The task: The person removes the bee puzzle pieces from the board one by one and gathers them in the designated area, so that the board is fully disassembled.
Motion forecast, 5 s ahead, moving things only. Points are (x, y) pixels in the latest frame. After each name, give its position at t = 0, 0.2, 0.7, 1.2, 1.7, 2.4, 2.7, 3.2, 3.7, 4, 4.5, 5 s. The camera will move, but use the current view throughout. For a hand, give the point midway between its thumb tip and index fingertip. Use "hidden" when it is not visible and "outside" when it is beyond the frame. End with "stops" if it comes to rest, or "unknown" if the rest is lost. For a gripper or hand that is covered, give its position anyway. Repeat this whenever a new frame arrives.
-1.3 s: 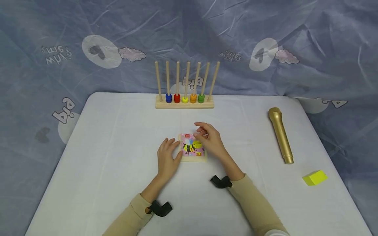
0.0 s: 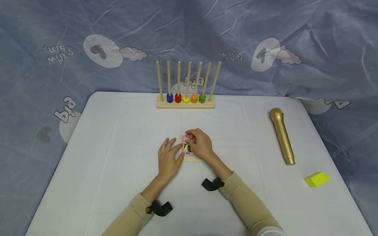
pink corner puzzle piece with red mark: (185, 137) (185, 137) (185, 137) (185, 137) (185, 137) (215, 124) (227, 121) (228, 123) (225, 125) (225, 126) (225, 126) hidden
right hand: (190, 137) (190, 137) (190, 137) (190, 137) (190, 136) (221, 122) (234, 120) (234, 120) (232, 122) (233, 123) (233, 123) (222, 122)

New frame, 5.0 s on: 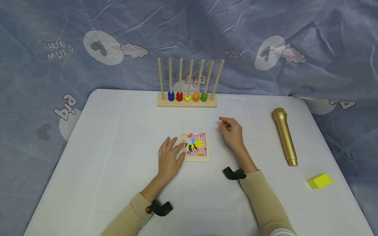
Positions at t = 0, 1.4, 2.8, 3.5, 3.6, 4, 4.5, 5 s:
pink edge puzzle piece with red and white marks: (194, 136) (193, 135) (195, 133) (242, 119) (243, 120) (239, 124) (236, 125) (236, 125)
right hand: (224, 121) (200, 136) (203, 132) (251, 118) (252, 119) (248, 122) (245, 124) (245, 124)

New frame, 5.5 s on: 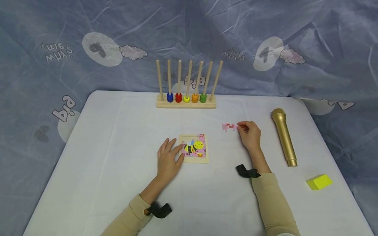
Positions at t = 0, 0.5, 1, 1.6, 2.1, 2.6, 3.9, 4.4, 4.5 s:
right hand: (243, 125) (244, 124) (243, 126) (243, 125) (226, 125) (207, 133) (207, 135) (210, 132) (212, 130)

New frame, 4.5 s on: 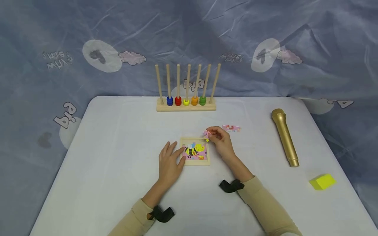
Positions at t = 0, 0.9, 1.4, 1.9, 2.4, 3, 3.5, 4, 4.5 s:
pink corner puzzle piece with yellow tab: (207, 135) (249, 124) (246, 127) stops
right hand: (212, 132) (256, 122) (254, 124) (252, 125) (252, 126) (251, 127) (257, 121) (207, 133) (194, 142)

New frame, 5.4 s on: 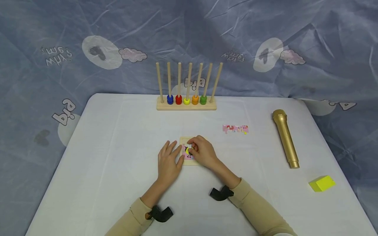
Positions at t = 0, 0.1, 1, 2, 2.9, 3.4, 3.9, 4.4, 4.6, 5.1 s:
pink puzzle piece with bee tail: (187, 148) (187, 148) (188, 147) (230, 133) (227, 136) stops
right hand: (193, 147) (193, 147) (194, 144) (237, 132) (236, 135) (235, 137) (235, 137) (235, 137) (235, 137) (228, 134)

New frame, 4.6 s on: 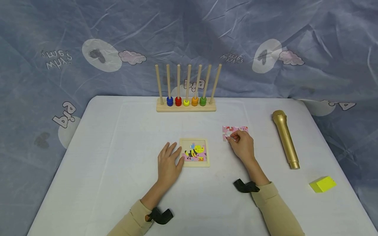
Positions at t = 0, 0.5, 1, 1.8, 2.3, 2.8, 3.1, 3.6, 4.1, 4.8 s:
puzzle piece with blue bee wing and stripes: (194, 149) (194, 149) (194, 149) (194, 149) (193, 149) (193, 148) (195, 144) (216, 138) (241, 134) (236, 136)
right hand: (235, 138) (228, 135) (198, 148) (199, 150) (199, 150) (198, 148) (201, 143) (222, 136) (248, 132) (244, 135)

